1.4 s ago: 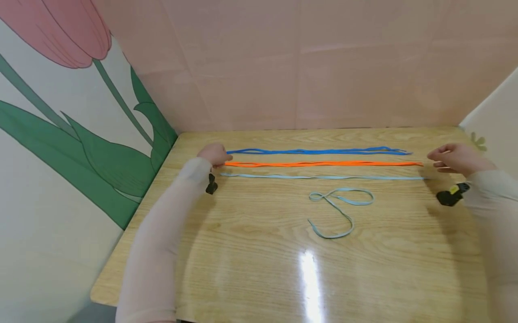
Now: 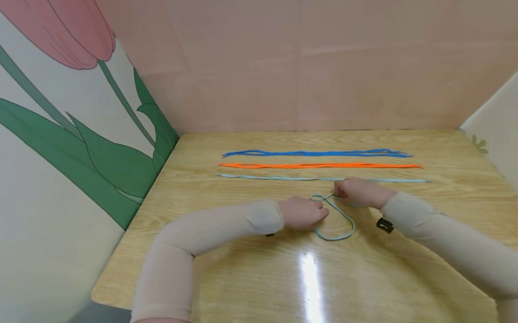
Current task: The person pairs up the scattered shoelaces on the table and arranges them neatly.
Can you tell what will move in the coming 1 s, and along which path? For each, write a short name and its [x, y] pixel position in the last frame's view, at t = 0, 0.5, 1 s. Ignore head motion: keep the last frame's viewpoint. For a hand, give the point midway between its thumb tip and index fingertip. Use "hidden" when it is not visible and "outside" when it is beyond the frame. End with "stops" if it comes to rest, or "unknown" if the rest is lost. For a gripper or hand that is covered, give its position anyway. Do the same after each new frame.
light blue shoelace: [333, 205] [334, 206] [325, 196]
left hand: [330, 220] [325, 225] [313, 184]
right hand: [348, 200] [352, 200] [373, 158]

